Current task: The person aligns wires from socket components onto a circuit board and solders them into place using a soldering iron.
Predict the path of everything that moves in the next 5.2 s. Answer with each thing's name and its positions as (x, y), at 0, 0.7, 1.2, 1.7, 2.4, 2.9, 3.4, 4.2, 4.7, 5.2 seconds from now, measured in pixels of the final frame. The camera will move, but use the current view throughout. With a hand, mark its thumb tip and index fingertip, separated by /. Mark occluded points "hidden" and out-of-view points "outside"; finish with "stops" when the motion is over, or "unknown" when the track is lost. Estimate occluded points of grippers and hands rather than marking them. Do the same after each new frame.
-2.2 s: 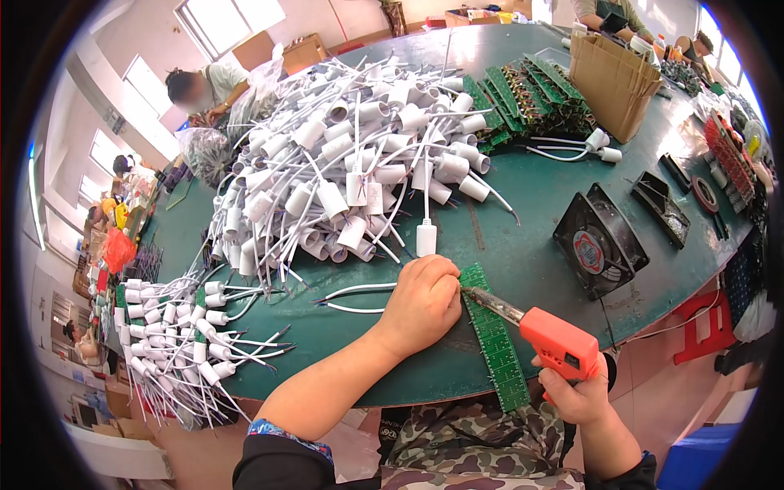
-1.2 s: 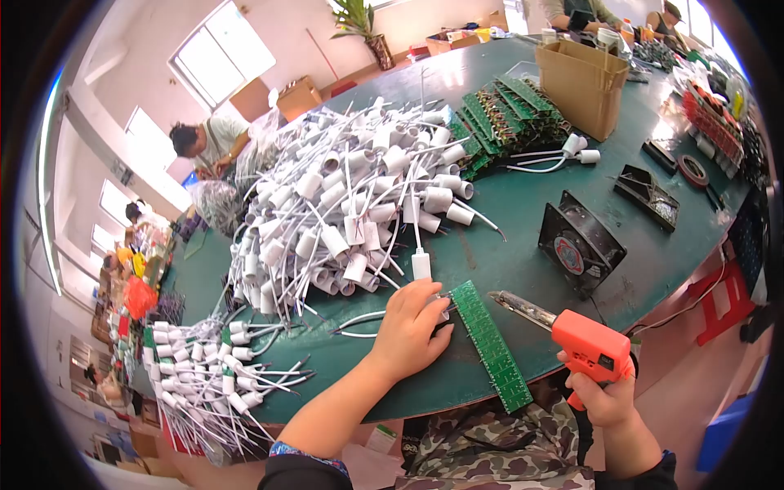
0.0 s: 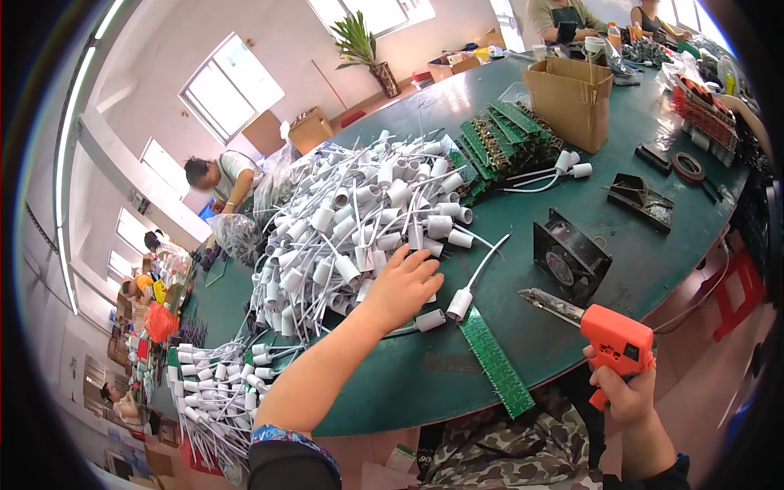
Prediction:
orange soldering gun: (615, 337) (612, 339) (592, 354) (577, 358) (576, 376) (574, 377) (579, 374) (578, 369) stops
white wired socket: (427, 313) (429, 347) (448, 348) (445, 346) (440, 344) (442, 342) (444, 342) (446, 352) stops
left hand: (426, 289)/(439, 278) (428, 361)/(445, 343) (450, 362)/(456, 351) (456, 348)/(452, 343) (452, 351)/(450, 347) (451, 349)/(449, 344) (454, 348)/(448, 344) (452, 346)/(447, 341) (448, 346)/(449, 340) (455, 353)/(451, 340)
right hand: (600, 375)/(602, 335) (598, 375)/(600, 335) (576, 387)/(578, 351) (563, 391)/(563, 357) (561, 410)/(555, 382) (559, 411)/(552, 384) (561, 409)/(562, 377) (562, 402)/(562, 371) stops

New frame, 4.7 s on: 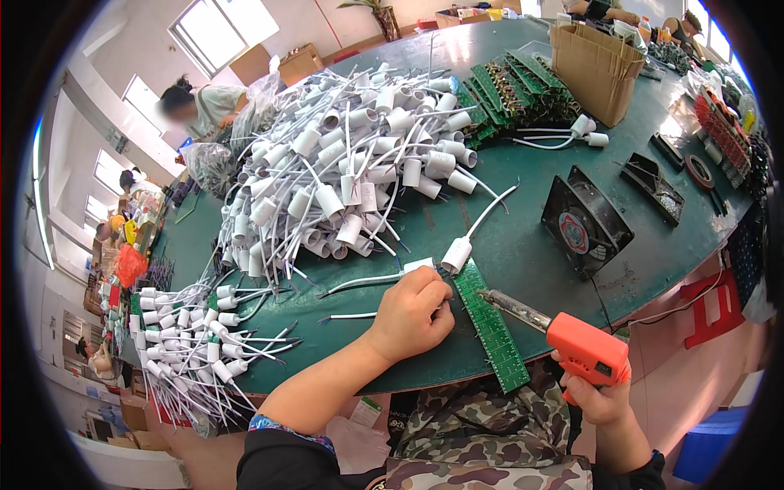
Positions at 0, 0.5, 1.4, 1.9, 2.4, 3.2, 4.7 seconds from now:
orange soldering gun: (587, 348) (589, 348) (588, 349) (588, 347) (587, 347) (563, 330) (575, 329)
right hand: (568, 383)/(571, 343) (569, 383)/(574, 348) (568, 384)/(572, 349) (567, 383)/(570, 348) (567, 384)/(571, 348) (547, 366)/(547, 336) (560, 363)/(559, 329)

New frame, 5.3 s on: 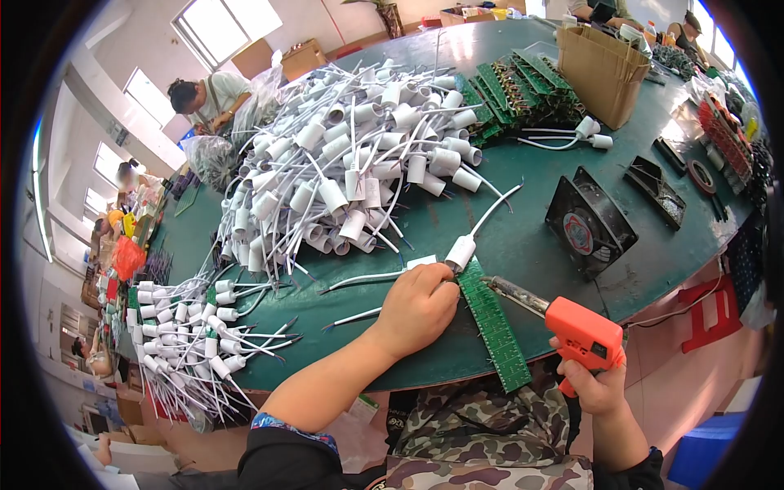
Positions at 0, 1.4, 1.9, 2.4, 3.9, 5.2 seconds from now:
orange soldering gun: (583, 331) (561, 334) (565, 335) (583, 333) (607, 326) (611, 333)
white wired socket: (353, 224) (353, 224) (353, 224) (353, 224) (354, 225) (437, 308)
left hand: (451, 300)/(449, 292) (453, 293)/(450, 290) (452, 294)/(449, 291) (453, 294)/(449, 291) (364, 241)/(344, 223) (442, 318)/(438, 292)
right hand: (566, 366)/(567, 330) (544, 368)/(547, 340) (550, 367)/(552, 341) (567, 363)/(564, 337) (587, 359)/(594, 322) (590, 364)/(596, 328)

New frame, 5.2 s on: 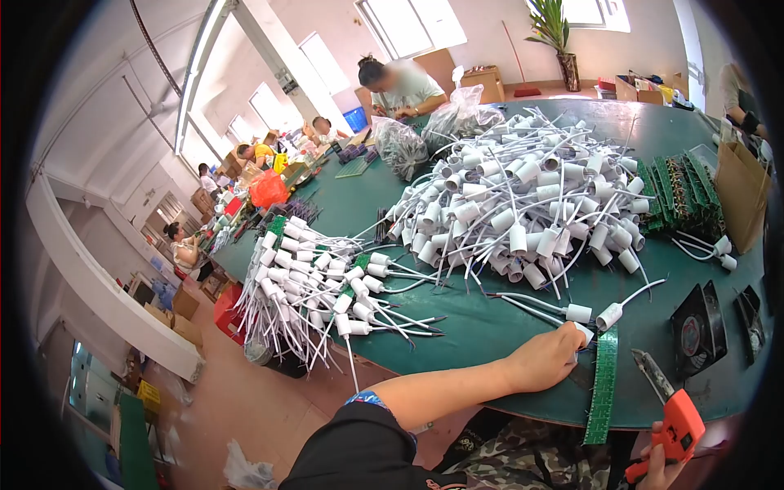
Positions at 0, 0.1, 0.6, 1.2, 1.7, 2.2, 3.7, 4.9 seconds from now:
orange soldering gun: (680, 424) (680, 424) (673, 424) (671, 423) (663, 422) (650, 420) (648, 419) (655, 424)
white wired socket: (572, 356) (574, 358) hidden hidden hidden hidden (591, 345) hidden
left hand: (570, 366)/(580, 343) (571, 365)/(581, 343) (573, 360)/(585, 343) (579, 362)/(583, 354) (587, 358)/(592, 352) stops
right hand: (655, 444)/(672, 416) (654, 444)/(671, 416) (646, 449)/(666, 417) (647, 445)/(665, 415) (638, 445)/(654, 417) (627, 442)/(639, 420) (628, 441)/(638, 416) (628, 447)/(643, 423)

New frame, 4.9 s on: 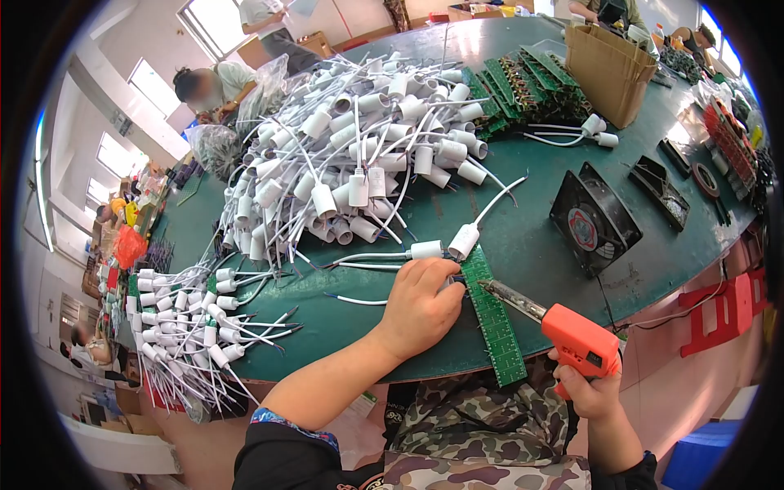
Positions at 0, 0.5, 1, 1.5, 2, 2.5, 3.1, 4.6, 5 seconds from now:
orange soldering gun: (579, 339) (581, 341) (583, 342) (578, 341) (568, 344) (565, 344) (580, 344) (627, 336) (622, 335)
white wired socket: hidden (452, 283) (449, 282) hidden hidden hidden hidden (480, 263) (477, 268)
right hand: (558, 374)/(562, 343) (560, 375)/(569, 333) (561, 375)/(570, 343) (559, 373)/(564, 340) (554, 371)/(553, 349) (549, 376)/(550, 350) (560, 375)/(562, 349) (603, 370)/(615, 329) (600, 367)/(610, 327)

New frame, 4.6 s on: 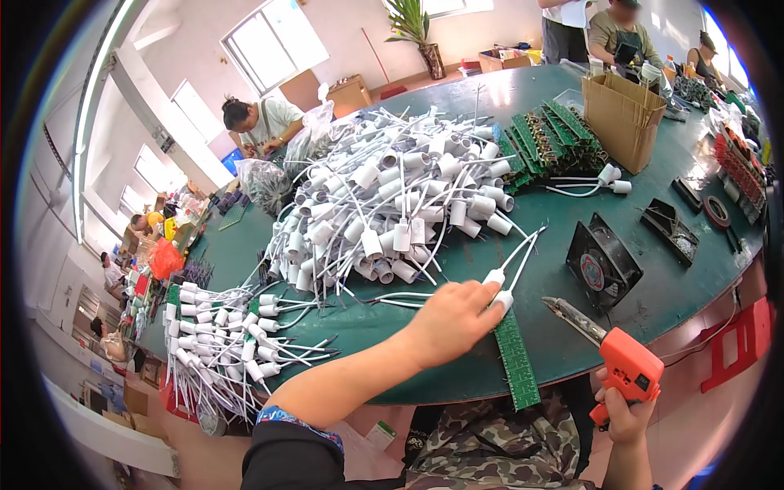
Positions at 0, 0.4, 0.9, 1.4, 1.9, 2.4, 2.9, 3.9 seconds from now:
orange soldering gun: (630, 363) (625, 362) (624, 362) (625, 363) (624, 370) (606, 388) (597, 391) (600, 386)
white wired socket: (402, 238) (402, 238) (401, 235) (429, 271) (455, 308) (477, 339) stops
left hand: (480, 317)/(493, 305) (384, 237)/(398, 225) (393, 247)/(409, 239) (417, 278)/(431, 261) (476, 348)/(486, 336) (487, 339)/(486, 331) stops
right hand: (607, 393)/(619, 358) (604, 391)/(614, 356) (603, 391)/(613, 356) (605, 392)/(616, 356) (601, 399)/(613, 363) (584, 417)/(586, 390) (575, 419)/(577, 397) (580, 414)/(585, 385)

